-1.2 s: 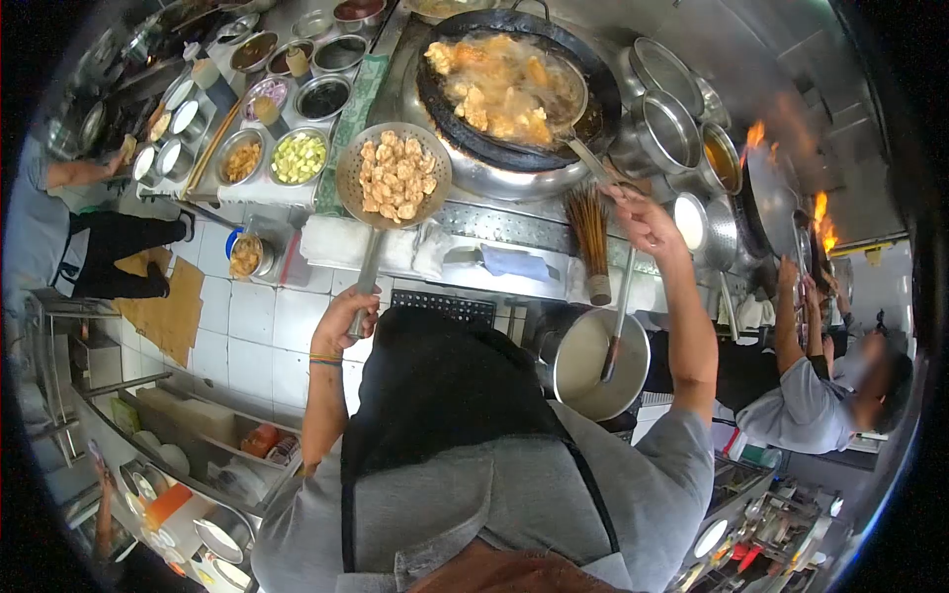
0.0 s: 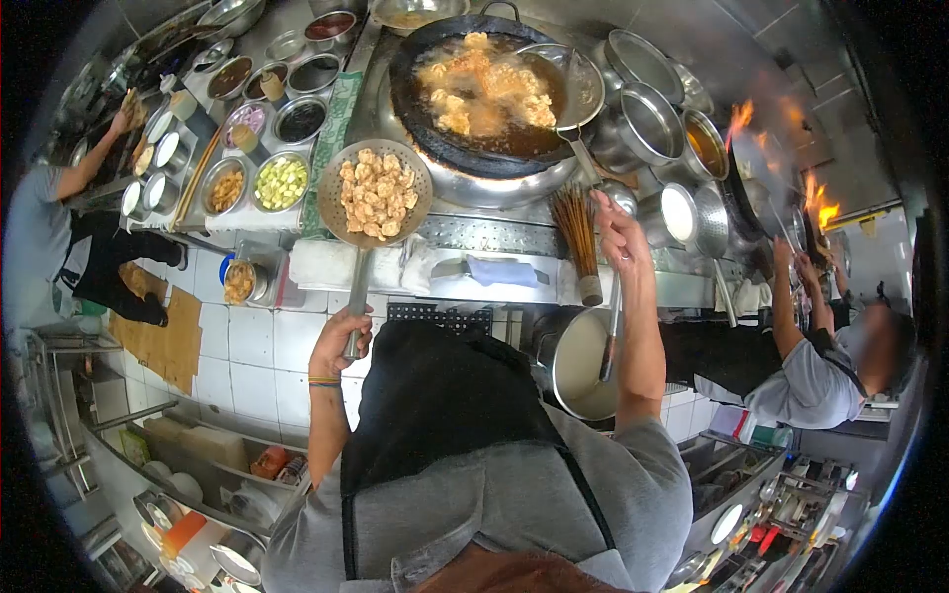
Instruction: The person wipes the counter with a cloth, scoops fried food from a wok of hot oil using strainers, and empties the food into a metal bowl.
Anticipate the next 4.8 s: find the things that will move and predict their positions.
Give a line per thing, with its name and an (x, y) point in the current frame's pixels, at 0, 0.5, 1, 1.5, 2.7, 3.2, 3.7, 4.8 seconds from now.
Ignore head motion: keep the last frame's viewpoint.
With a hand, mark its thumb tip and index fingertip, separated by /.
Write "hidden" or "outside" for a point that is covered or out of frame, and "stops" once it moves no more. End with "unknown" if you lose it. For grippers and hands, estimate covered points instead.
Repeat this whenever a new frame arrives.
wire mesh strainer: (560, 89) (587, 70) (529, 37) (522, 42) (552, 68) (531, 79) (516, 94) (546, 89)
right hand: (607, 207)/(598, 193) (611, 201)/(607, 185) (562, 157)/(559, 140) (584, 170)/(576, 149) (651, 235)/(642, 207) (591, 212)/(584, 189) (584, 210)/(573, 194) (597, 233)/(589, 214)

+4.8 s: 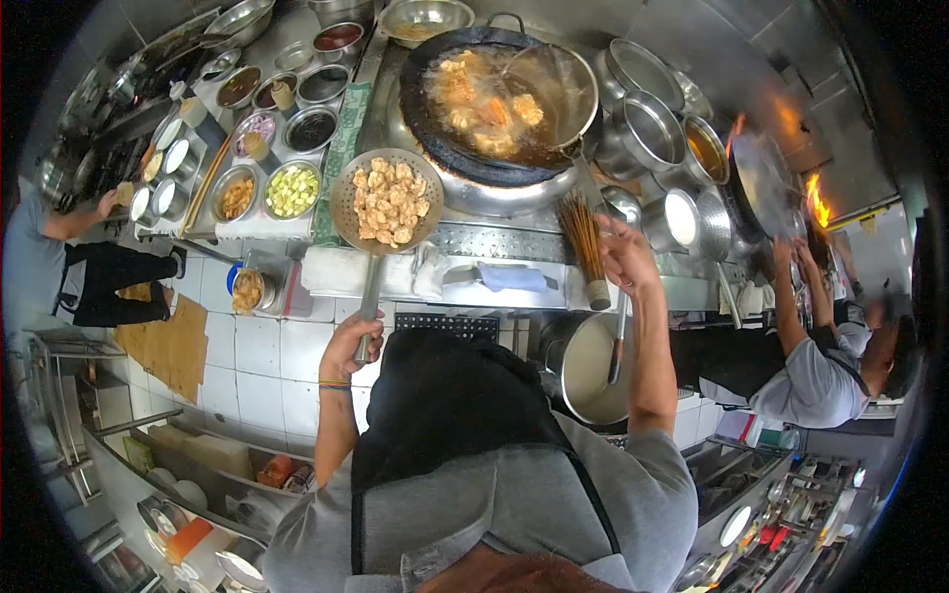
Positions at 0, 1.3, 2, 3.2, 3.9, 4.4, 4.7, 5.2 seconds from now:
perforated metal skimmer: (385, 203) (391, 203) (438, 208) (592, 421) outside outside outside outside
wire mesh strainer: (552, 99) (539, 61) (672, 145) hidden hidden hidden hidden hidden
batch of small fried meat chunks: (389, 200) (392, 200) (440, 204) (605, 448) outside outside outside outside
left hand: (377, 324)/(381, 316) (375, 319)/(379, 316) (351, 377)/(358, 381) (453, 483)/(454, 482) outside outside outside outside
right hand: (605, 237)/(597, 218) (584, 194)/(594, 175) (541, 356)/(537, 347) (513, 523)/(513, 517) outside stops

